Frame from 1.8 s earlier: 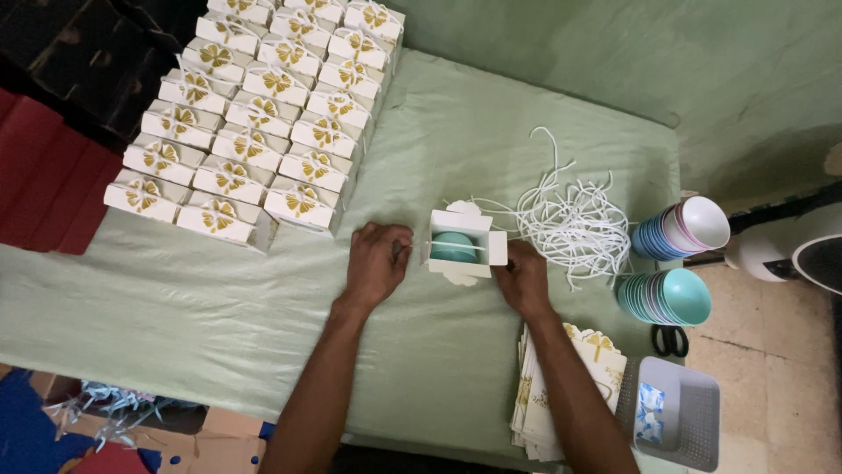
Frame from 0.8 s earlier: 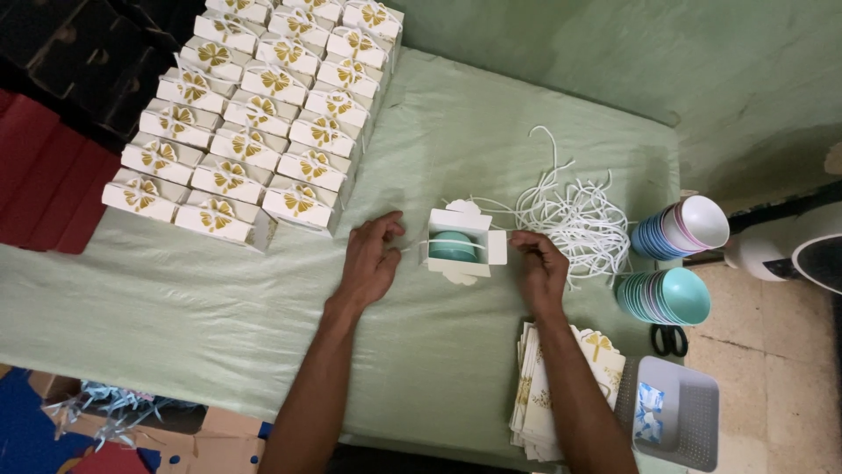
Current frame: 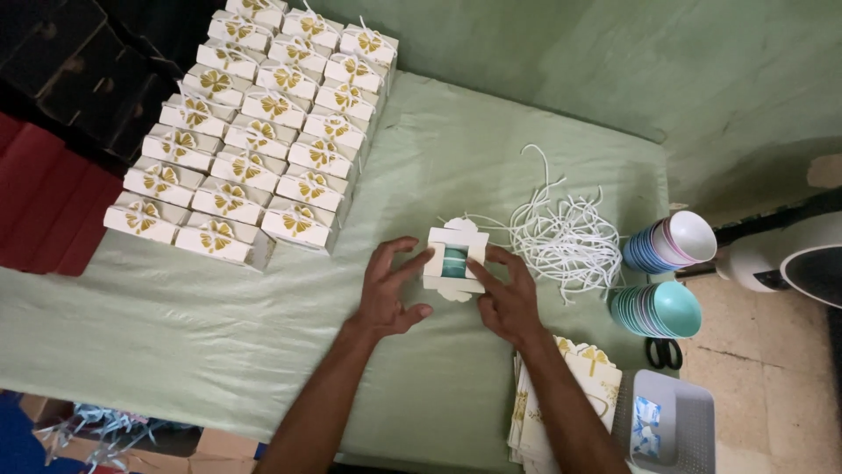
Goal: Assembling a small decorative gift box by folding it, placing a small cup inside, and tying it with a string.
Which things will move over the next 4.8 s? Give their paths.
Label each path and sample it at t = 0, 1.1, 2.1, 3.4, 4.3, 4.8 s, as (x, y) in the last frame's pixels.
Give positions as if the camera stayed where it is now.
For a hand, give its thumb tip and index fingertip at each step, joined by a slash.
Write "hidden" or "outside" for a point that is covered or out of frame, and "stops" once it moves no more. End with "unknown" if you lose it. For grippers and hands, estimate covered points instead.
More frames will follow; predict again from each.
white string: (454, 259) (454, 259) (454, 259) (454, 270) (453, 274) (445, 280)
left hand: (433, 312)/(431, 250) (432, 281)/(440, 266) (432, 273)/(439, 269) (464, 270)/(452, 274) (459, 276)/(451, 278) (444, 275)/(438, 281)
right hand: (490, 284)/(470, 260) (481, 287)/(470, 268) (475, 240)/(467, 240) (457, 248)/(463, 242) (469, 248)/(464, 235) (460, 260)/(456, 253)

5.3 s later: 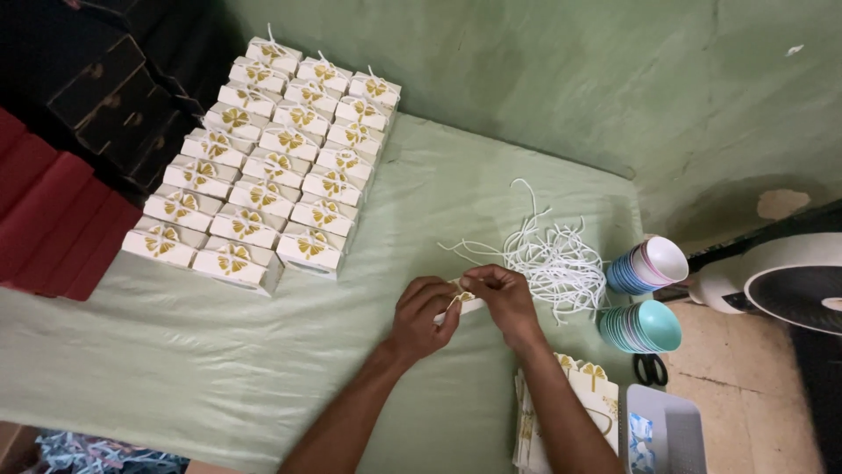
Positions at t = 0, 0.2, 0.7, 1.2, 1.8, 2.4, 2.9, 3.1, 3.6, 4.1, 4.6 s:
left hand: (461, 300)/(452, 309) (456, 298)/(447, 307) (452, 297)/(446, 309) (453, 297)/(447, 309) (458, 299)/(449, 308) (458, 300)/(457, 293) (460, 304)/(459, 298) (458, 304)/(460, 296) (457, 305)/(469, 304) stops
right hand: (461, 279)/(463, 272) (461, 279)/(463, 271) (468, 272)/(463, 261) (474, 277)/(470, 263) (471, 278)/(464, 267) (471, 283)/(468, 265) (477, 278)/(471, 262) (478, 280)/(472, 262) (477, 283)/(473, 262) stops

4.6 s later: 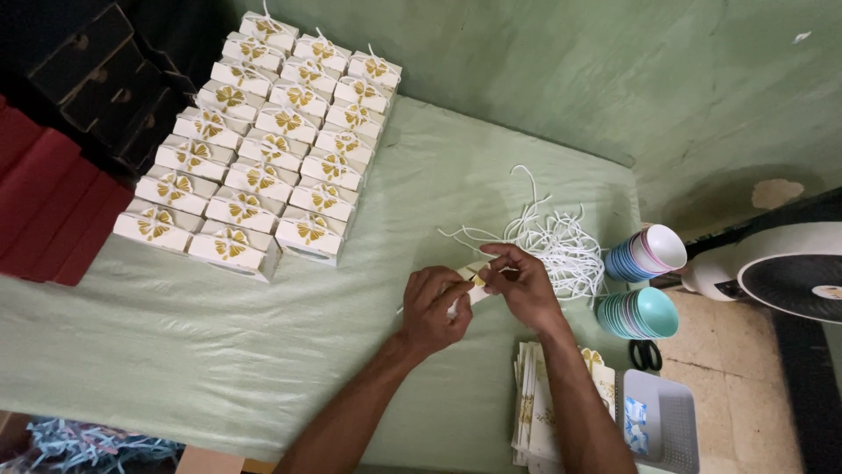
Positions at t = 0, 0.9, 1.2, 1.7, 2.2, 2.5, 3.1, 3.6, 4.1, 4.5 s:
right hand: (482, 272)/(483, 249) (478, 280)/(470, 263) (481, 280)/(473, 260) (477, 279)/(477, 259) (477, 280)/(477, 261) (477, 280)/(477, 263) (481, 281)/(480, 263) (480, 281)/(478, 269) stops

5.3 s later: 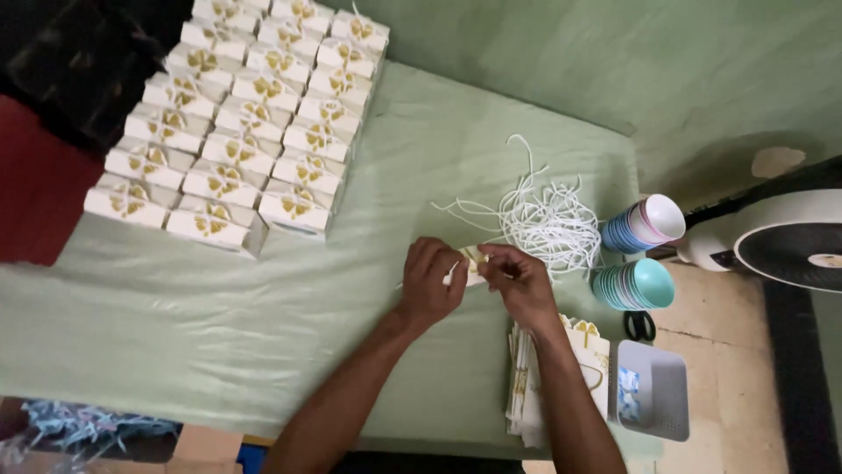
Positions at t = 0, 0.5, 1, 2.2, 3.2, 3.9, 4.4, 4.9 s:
white string: (457, 265) (460, 261) (467, 268) (466, 267) hidden hidden hidden (438, 250)
left hand: (467, 261)/(462, 265) (464, 268)/(463, 260) (462, 268)/(462, 264) (462, 266)/(457, 271) (455, 266)/(461, 253) (449, 263)/(453, 246) (443, 256)/(440, 238) (425, 249)/(425, 230)
right hand: (482, 267)/(482, 250) (482, 266)/(485, 251) (481, 267)/(481, 253) (482, 270)/(481, 255) (480, 264)/(485, 254) (473, 269)/(485, 261) (467, 294)/(477, 247) (487, 285)/(506, 232)

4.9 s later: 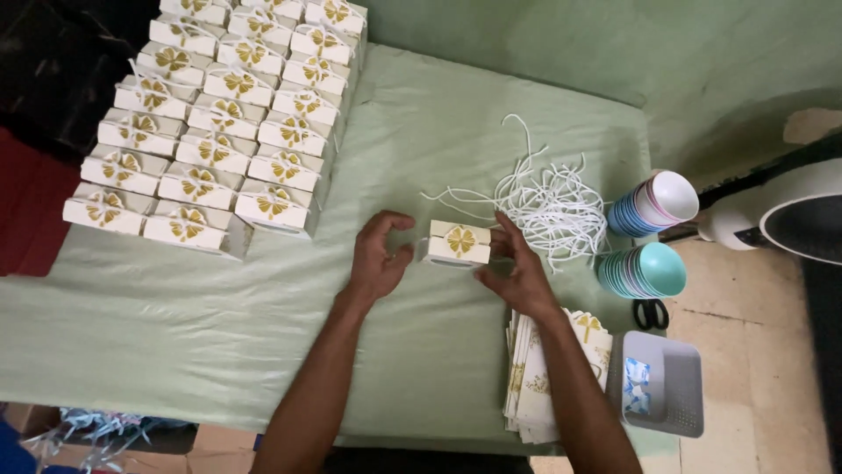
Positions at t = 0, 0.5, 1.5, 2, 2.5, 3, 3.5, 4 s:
white string: (424, 241) (458, 243) stops
left hand: (410, 241)/(409, 221) (416, 241)/(416, 236) (413, 241)/(413, 236) (403, 242)/(408, 223) (414, 241)/(417, 238) (417, 241)/(421, 241) (409, 240)/(412, 237) (400, 232)/(396, 228)
right hand: (478, 275)/(496, 219) (488, 262)/(490, 239) (500, 255)/(492, 243) (502, 258)/(500, 238) (488, 258)/(487, 252) (489, 256)/(484, 255) (495, 254)/(493, 250) (513, 249)/(514, 242)

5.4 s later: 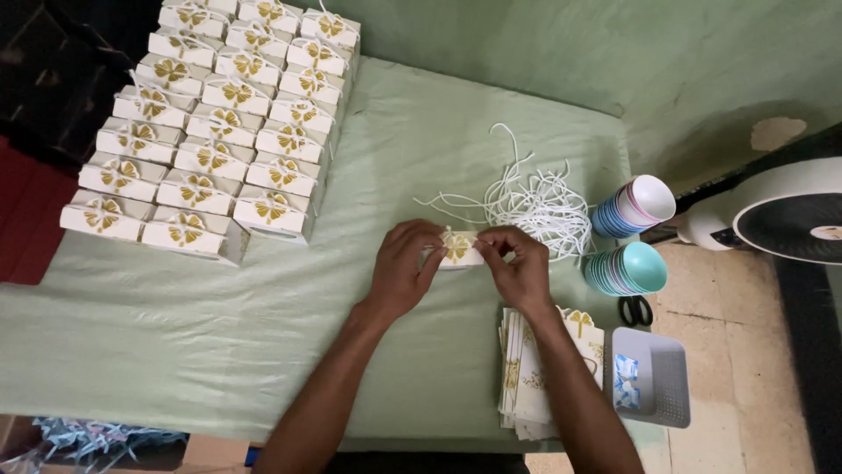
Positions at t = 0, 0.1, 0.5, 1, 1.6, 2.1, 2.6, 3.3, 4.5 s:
white gift box with gold bow print: (458, 250) (454, 260) (451, 260) (452, 262) (453, 263) (452, 263) (452, 270) (448, 267) (448, 263)
white string: (453, 241) (453, 244) (455, 245) (453, 247) (455, 249) (452, 253) (448, 266) (448, 254) (448, 267)
left hand: (444, 247)/(441, 244) (443, 251)/(440, 249) (446, 257)/(443, 256) (444, 257)/(443, 255) (445, 259)/(444, 256) (446, 260)/(445, 255) (446, 270)/(449, 243) (445, 263)/(442, 260) (445, 259)/(439, 265)
right hand: (478, 242)/(479, 239) (476, 246)/(475, 242) (472, 249)/(467, 242) (462, 247)/(462, 242) (466, 246)/(468, 242) (458, 255)/(458, 249) (456, 267)/(457, 264) (451, 255)/(450, 255) (442, 274)/(450, 269)

